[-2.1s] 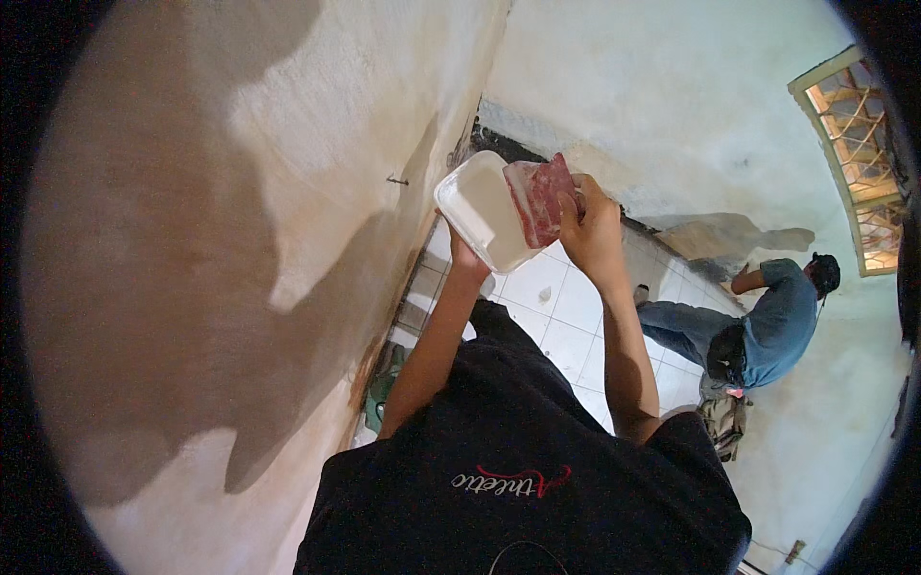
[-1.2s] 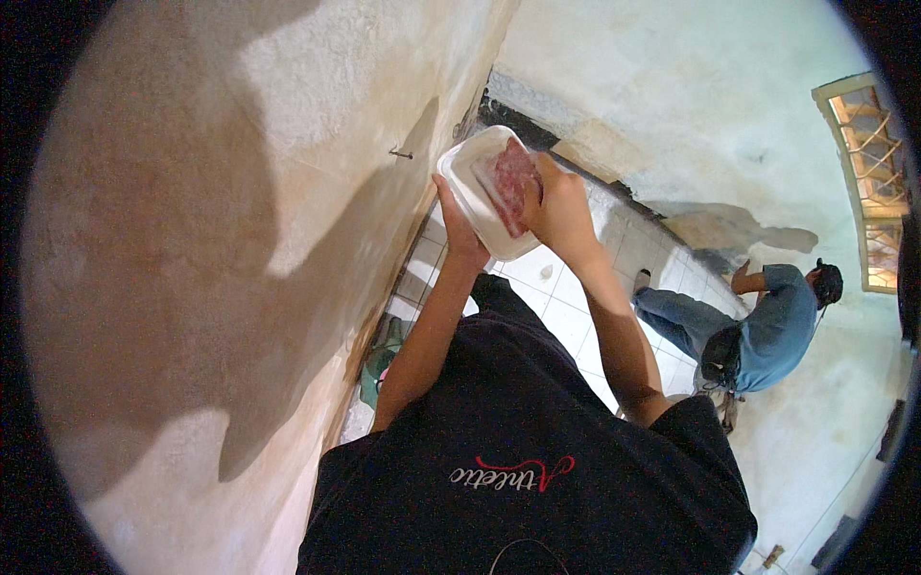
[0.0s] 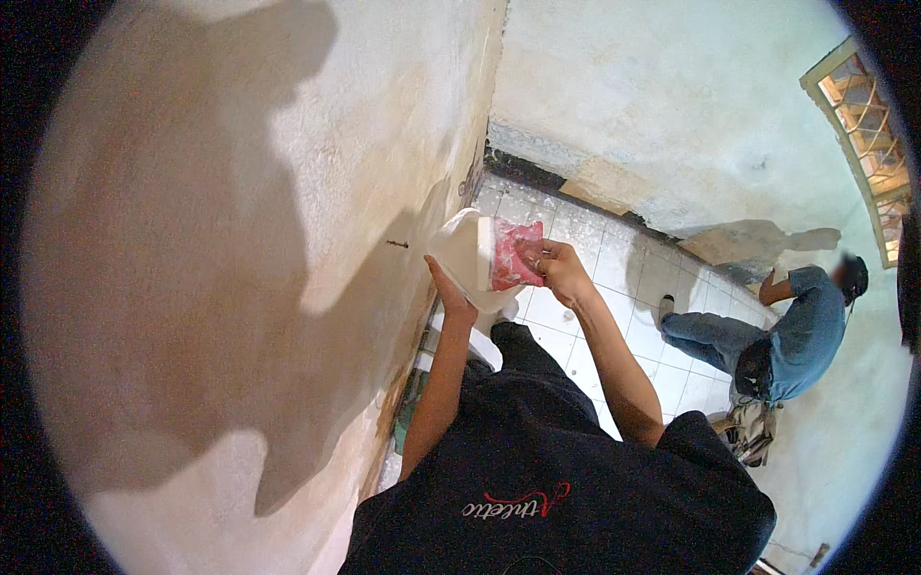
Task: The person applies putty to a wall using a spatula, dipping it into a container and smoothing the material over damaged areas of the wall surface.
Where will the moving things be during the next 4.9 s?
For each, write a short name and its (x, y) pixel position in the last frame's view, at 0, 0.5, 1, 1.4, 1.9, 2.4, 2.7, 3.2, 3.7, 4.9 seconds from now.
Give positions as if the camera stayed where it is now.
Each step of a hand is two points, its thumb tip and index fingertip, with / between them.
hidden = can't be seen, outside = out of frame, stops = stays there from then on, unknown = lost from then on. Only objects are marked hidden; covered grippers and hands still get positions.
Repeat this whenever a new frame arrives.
white plastic putty container: (471, 267) (458, 263) (458, 299) (446, 317) (446, 331) (444, 317) (439, 337) (437, 337) (442, 350) hidden
red plastic putty spatula: (512, 253) (503, 205) (446, 121) (484, 140) (446, 138) (462, 58) (479, 183) (427, 97) (489, 126) (485, 185)
right hand: (525, 255)/(519, 247) (515, 210)/(505, 205) (453, 111)/(453, 123) (492, 133)/(485, 142) (451, 121)/(452, 140) (497, 48)/(490, 73) (482, 164)/(478, 175) (441, 68)/(454, 80) (512, 123)/(502, 126) (483, 178)/(478, 190)

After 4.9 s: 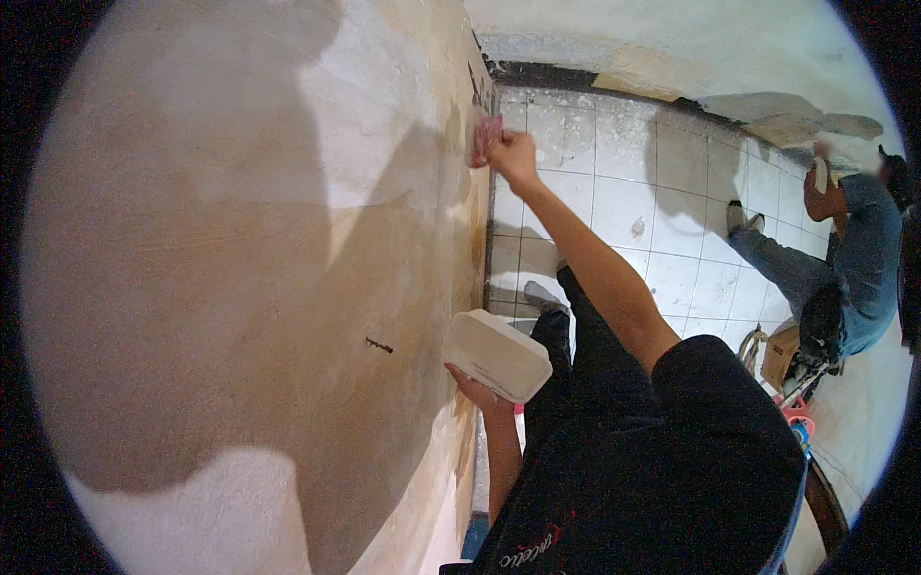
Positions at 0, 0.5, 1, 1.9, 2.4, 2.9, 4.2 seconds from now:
white plastic putty container: hidden (493, 358) (498, 347) (504, 305) (495, 296) (492, 295) (500, 306)
red plastic putty spatula: (486, 139) (441, 198) (311, 189) (415, 52) hidden outside hidden
right hand: (480, 133)/(480, 149) (456, 191)/(455, 207) (291, 153)/(342, 147) (390, 36)/(414, 38) unknown

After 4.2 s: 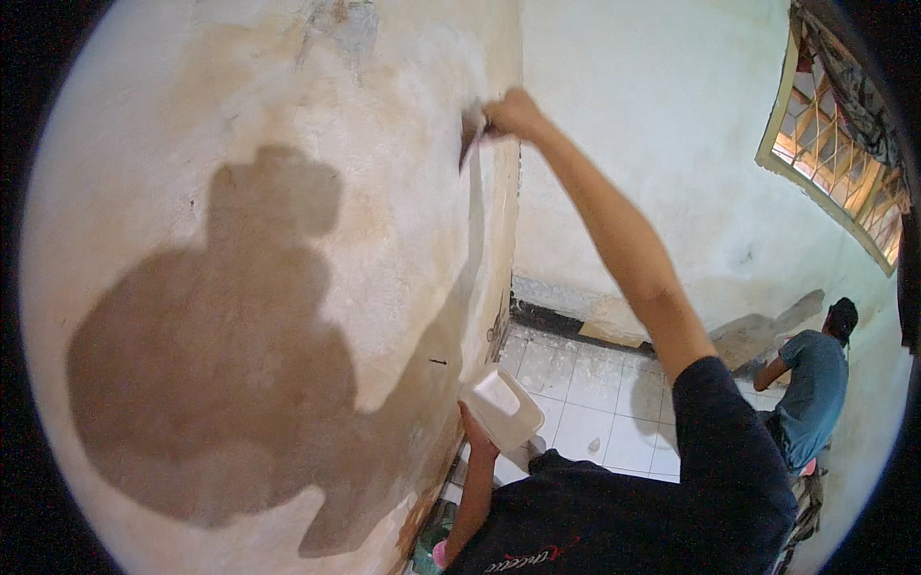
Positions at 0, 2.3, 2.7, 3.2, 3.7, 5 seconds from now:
white plastic putty container: (501, 407) (548, 316) (540, 316) (531, 300) (524, 337) (525, 353)
red plastic putty spatula: (475, 137) (554, 303) (557, 302) (552, 264) (510, 222) (517, 149)
left hand: (462, 401)/(486, 387) (514, 319)/(530, 305) (506, 320)/(517, 313) (495, 305)/(509, 292) (492, 343)/(504, 328) (489, 365)/(500, 348)
right hand: (491, 107)/(500, 115) (561, 291)/(554, 286) (562, 288)/(556, 289) (561, 257)/(552, 259) (514, 194)/(509, 201) (529, 130)/(519, 139)

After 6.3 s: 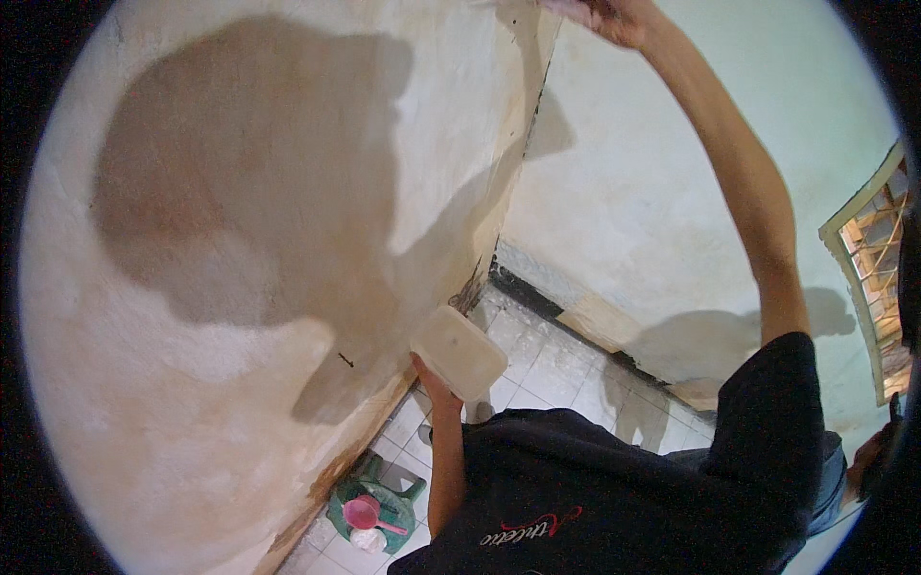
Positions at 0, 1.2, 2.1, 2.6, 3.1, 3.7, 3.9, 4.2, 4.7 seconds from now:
white plastic putty container: (459, 351) (449, 364) (447, 375) (455, 364) (434, 396) (440, 391) (424, 404) stops
red plastic putty spatula: (567, 9) outside (483, 191) (520, 46) (482, 227) outside (485, 75) (457, 101) (500, 94)
left hand: (411, 352)/(435, 329) (405, 362)/(424, 340) (401, 376)/(421, 354) (407, 364)/(430, 343) (383, 399)/(407, 377) (392, 384)/(423, 368) (376, 398)/(406, 379) (368, 396)/(397, 378) (377, 394)/(408, 378)
right hand: outside outside/(592, 3) (493, 168)/(484, 175) (565, 48)/(539, 43) (490, 207)/(484, 210) outside (518, 48)/(494, 62) (482, 61)/(464, 69) (527, 75)/(500, 80)

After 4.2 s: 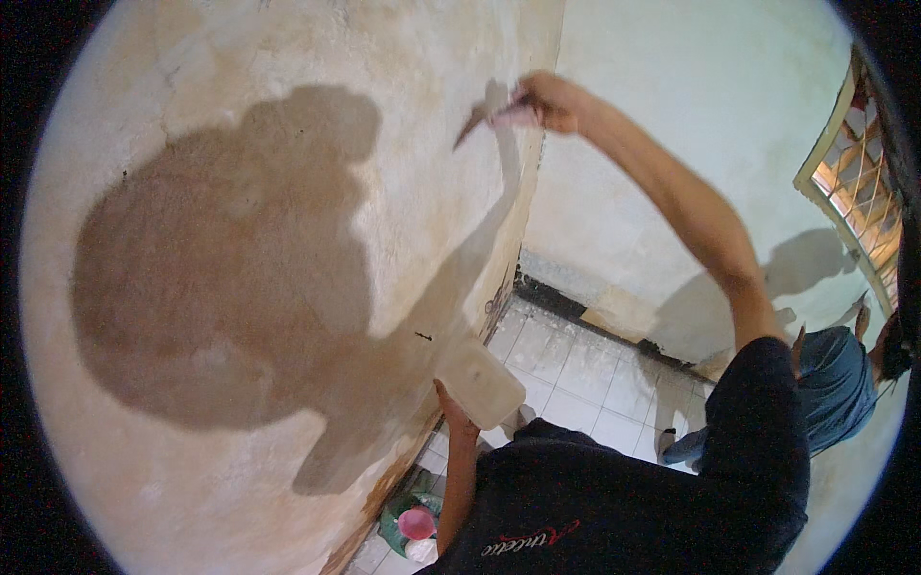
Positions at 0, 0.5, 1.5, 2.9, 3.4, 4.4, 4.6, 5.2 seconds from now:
white plastic putty container: (479, 382) (483, 387) (513, 339) (508, 347) (499, 352) (509, 341) (502, 337) (507, 322)
red plastic putty spatula: (497, 116) (528, 109) hidden outside outside (530, 194) (521, 205) (547, 68)
left hand: (432, 381)/(456, 363) (440, 380)/(465, 364) (470, 328)/(498, 318) (463, 337)/(490, 323) (456, 347)/(482, 333) (472, 332)/(493, 323) (463, 333)/(482, 324) (466, 313)/(489, 305)
right hand: (512, 86)/(498, 93) (546, 94)/(527, 99) outside outside outside (549, 183)/(545, 187) (533, 189)/(529, 194) (565, 52)/(555, 53)

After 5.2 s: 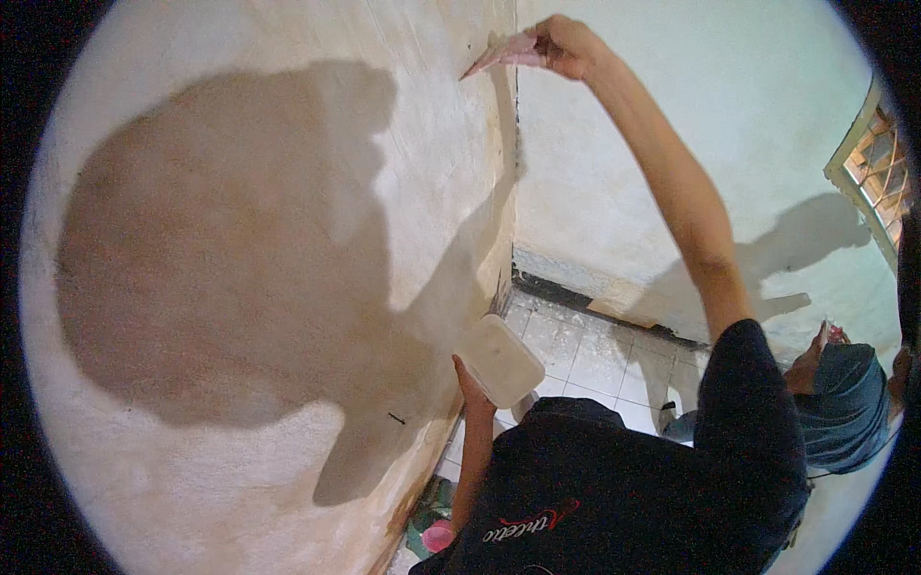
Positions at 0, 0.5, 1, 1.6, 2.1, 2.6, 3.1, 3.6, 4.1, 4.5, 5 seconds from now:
white plastic putty container: (499, 361) (496, 378) (494, 397) (519, 391) (522, 383) (513, 346) (498, 337) (498, 349) (484, 370) (487, 367) (492, 374)
red plastic putty spatula: (507, 52) outside (537, 232) (532, 394) (529, 378) (538, 340) (532, 248) (497, 116) (522, 242) (494, 177) (527, 131)
left hand: (452, 358)/(478, 341) (449, 377)/(474, 359) (449, 396)/(477, 377) (468, 392)/(501, 368) (477, 377)/(504, 361) (468, 345)/(491, 332) (455, 340)/(475, 322) (455, 352)/(475, 334) (452, 373)/(453, 356) (442, 373)/(459, 351) (470, 375)/(466, 361)
right hand: (529, 26)/(515, 30) outside (555, 252)/(549, 234) (541, 387)/(535, 373) (536, 364)/(535, 352) (547, 327)/(542, 326) (543, 241)/(536, 242) (506, 85)/(501, 95) (524, 218)/(523, 236) (501, 149)/(502, 163) (542, 131)/(535, 138)

